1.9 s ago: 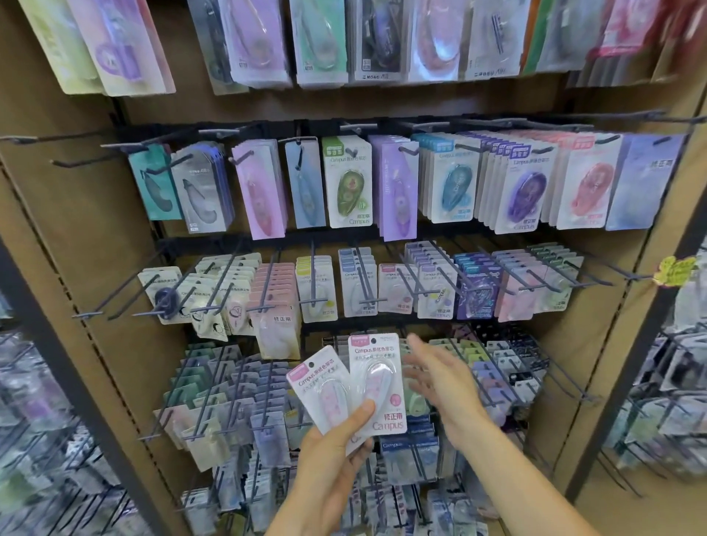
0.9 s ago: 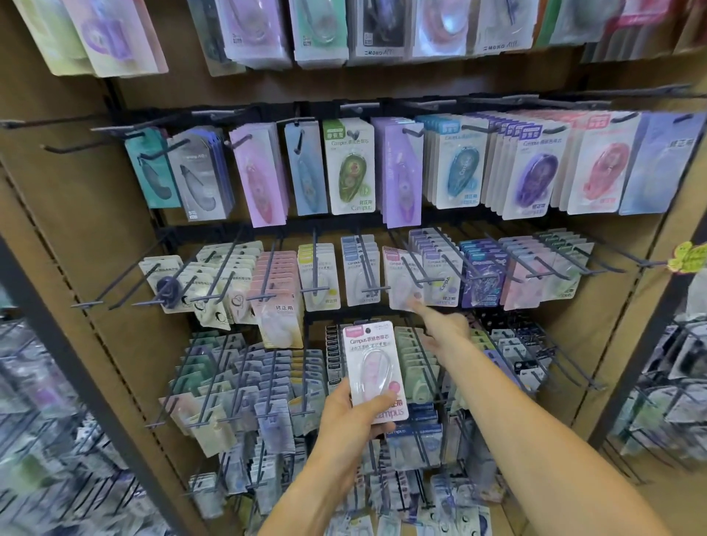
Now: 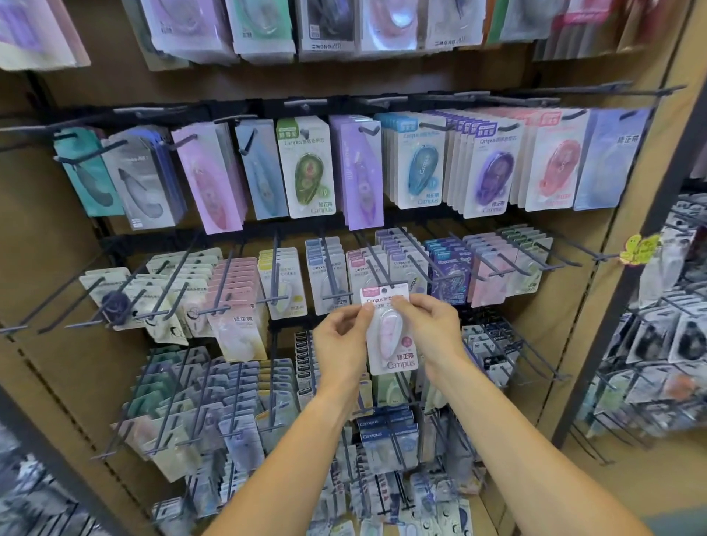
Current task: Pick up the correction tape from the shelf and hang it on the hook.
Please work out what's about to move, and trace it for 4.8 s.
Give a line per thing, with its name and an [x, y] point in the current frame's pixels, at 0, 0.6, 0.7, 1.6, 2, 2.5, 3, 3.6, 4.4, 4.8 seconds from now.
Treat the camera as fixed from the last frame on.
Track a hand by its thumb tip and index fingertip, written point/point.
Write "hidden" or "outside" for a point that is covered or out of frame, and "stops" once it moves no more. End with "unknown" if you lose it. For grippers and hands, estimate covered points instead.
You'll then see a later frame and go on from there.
white and pink Campus correction tape pack: [389, 329] [369, 285] [369, 283] hidden hidden hidden hidden hidden hidden hidden
cream cartoon pack with white correction tape: hidden hidden hidden [430, 530] [430, 530] [430, 530] [427, 531] [427, 528] outside outside
cream cartoon pack with white correction tape: hidden hidden hidden [449, 518] [449, 518] [449, 518] [449, 518] [454, 529] outside outside
cartoon pack with navy correction tape: hidden hidden hidden [462, 522] [462, 522] [462, 522] [477, 518] [476, 504] stops
left hand: [369, 307]/[369, 307] [361, 301]/[356, 287] [362, 303]/[353, 290] outside outside outside outside outside outside outside
right hand: [396, 301]/[391, 302] [382, 281]/[384, 278] [385, 277]/[393, 281] outside outside outside/[455, 532] outside/[480, 532] outside outside outside

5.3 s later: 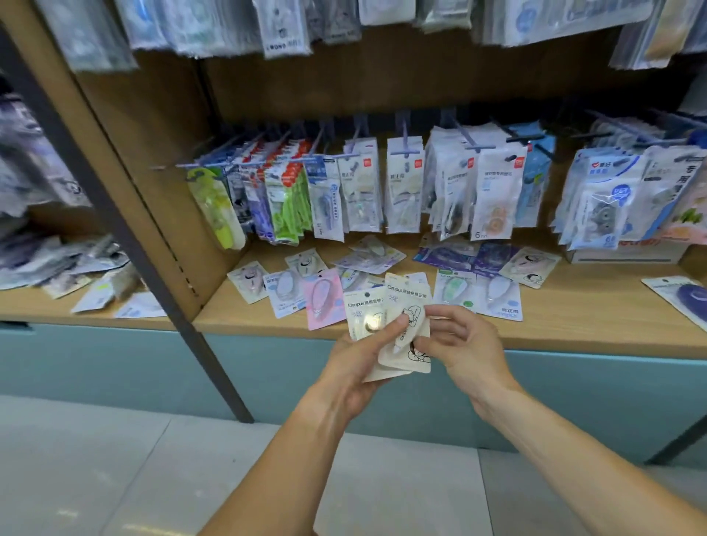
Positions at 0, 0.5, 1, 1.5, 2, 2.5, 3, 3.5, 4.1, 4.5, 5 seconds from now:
cream cartoon pack with white correction tape: [367, 326] [232, 335] [264, 331] [249, 335] [262, 328] [264, 328] [266, 326] [306, 319] [348, 305] [395, 285] hidden
cream cartoon pack with white correction tape: [405, 324] [271, 323] [301, 325] [288, 327] [300, 324] [302, 327] [307, 322] [345, 341] [381, 330] [441, 285] hidden
cream cartoon pack with white correction tape: [306, 264] [306, 264] [306, 264] [306, 265] [322, 274] [345, 310] [341, 285] [366, 300] [407, 308] [524, 244] hidden
pink correction tape pack: [325, 298] [309, 295] [327, 283] [336, 279] [336, 279] [336, 279] [336, 279] [336, 279] hidden hidden hidden
cartoon pack with navy correction tape: [374, 300] [374, 300] [406, 288] [416, 281] [416, 281] [416, 281] [416, 281] [416, 281] [416, 281] hidden hidden
white and yellow Campus correction tape pack: [412, 297] [412, 297] [442, 291] [451, 290] [451, 290] [451, 290] [451, 290] [451, 290] [451, 290] hidden hidden
white and green Campus correction tape pack: [454, 290] [454, 290] [479, 296] [488, 297] [488, 297] [488, 297] [488, 297] [488, 297] [488, 297] hidden hidden
left hand: [410, 323]/[410, 315] [265, 316]/[262, 314] [292, 320]/[292, 314] [279, 320]/[278, 318] [290, 315]/[292, 310] [294, 320]/[291, 311] [301, 318]/[298, 310] [338, 324]/[338, 309] [385, 308]/[385, 295] [461, 271]/[444, 264] unknown
right hand: [413, 347]/[420, 313] [313, 318]/[311, 286] [339, 322]/[352, 308] [313, 298]/[308, 266] [317, 311]/[319, 298] [369, 347]/[359, 325] [370, 294]/[364, 280] [415, 325]/[386, 300] [408, 319]/[428, 295] [489, 268]/[480, 269] unknown

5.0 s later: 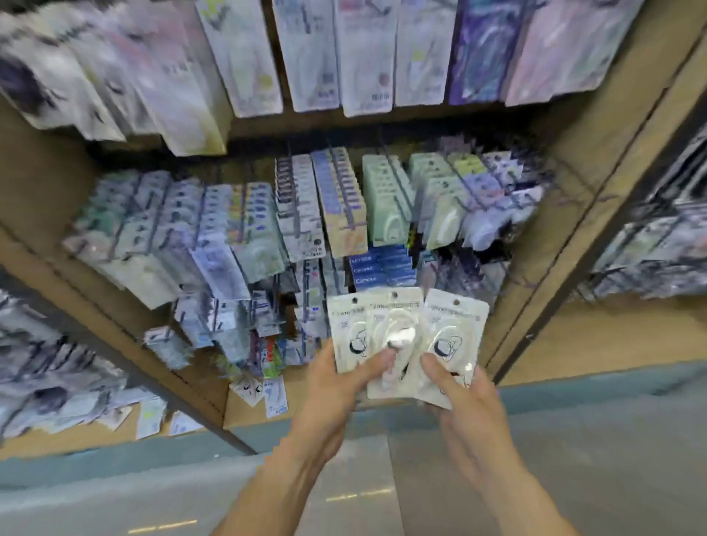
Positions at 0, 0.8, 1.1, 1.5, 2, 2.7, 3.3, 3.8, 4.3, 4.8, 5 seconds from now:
cream cartoon pack with white correction tape: [353, 336] [124, 175] outside outside outside outside outside outside outside outside outside
cream cartoon pack with white correction tape: [394, 340] [188, 128] outside outside outside outside outside outside outside [24, 103] [36, 86]
cream cartoon pack with white correction tape: [451, 346] hidden hidden outside outside outside hidden hidden hidden hidden hidden
left hand: [394, 361]/[382, 336] [186, 160]/[169, 138] outside outside outside outside outside outside outside outside outside
right hand: [422, 366]/[424, 344] [280, 127]/[285, 112] outside/[15, 183] outside outside outside/[25, 111] outside outside outside [13, 100]/[33, 104] [23, 91]/[49, 98]

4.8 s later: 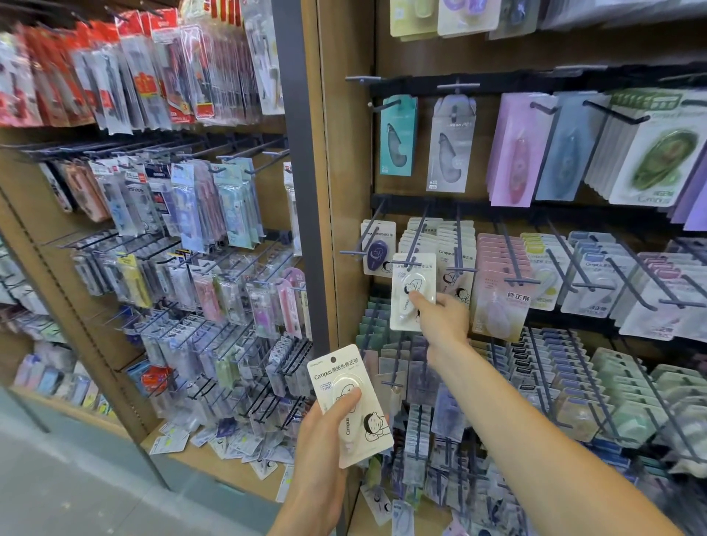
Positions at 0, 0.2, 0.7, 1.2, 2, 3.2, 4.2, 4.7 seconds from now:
cream cartoon pack with white correction tape: [350, 406] [359, 405] [404, 326] [410, 283] [417, 292] hidden hidden hidden
cream cartoon pack with white correction tape: [413, 291] [417, 278] [418, 264] hidden hidden hidden hidden hidden
left hand: [363, 395]/[361, 385] [362, 409]/[369, 393] [410, 329]/[385, 301] [416, 291]/[396, 266] outside outside [389, 521]/[371, 513] [370, 519]/[365, 518]
right hand: [412, 291]/[417, 291] [413, 282]/[421, 286] [422, 311]/[426, 304] [421, 284]/[429, 276] outside outside outside outside

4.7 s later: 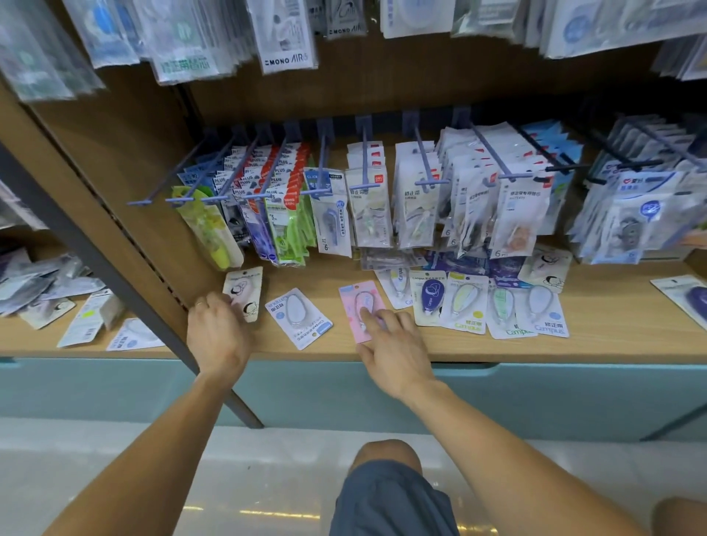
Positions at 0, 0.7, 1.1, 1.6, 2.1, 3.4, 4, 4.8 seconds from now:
cream cartoon pack with pink correction tape: [242, 293] [495, 337] [528, 327] [512, 324] [510, 324] [525, 363] [494, 359] [485, 363]
cream cartoon pack with pink correction tape: [546, 266] [546, 266] [546, 266] [549, 267] [571, 279] [546, 343] [537, 367] [527, 369]
cartoon pack with navy correction tape: [687, 298] [687, 298] [687, 298] [687, 298] [687, 298] [687, 298] [687, 298] [679, 324]
white and lavender Campus correction tape pack: [542, 308] [542, 308] [542, 308] [542, 308] [542, 308] [542, 308] [578, 322] [617, 314]
left hand: [228, 312]/[220, 315] [500, 346]/[473, 330] [530, 329]/[515, 323] [516, 320]/[504, 310] [513, 324]/[498, 313] [542, 344]/[542, 338] [542, 361]/[535, 347] [534, 365]/[515, 350]
right hand: [359, 340]/[366, 304] [505, 339]/[516, 325] [559, 337]/[563, 328] [589, 300]/[562, 266] [596, 319]/[585, 279] [602, 386]/[587, 352] [575, 369]/[561, 327] outside

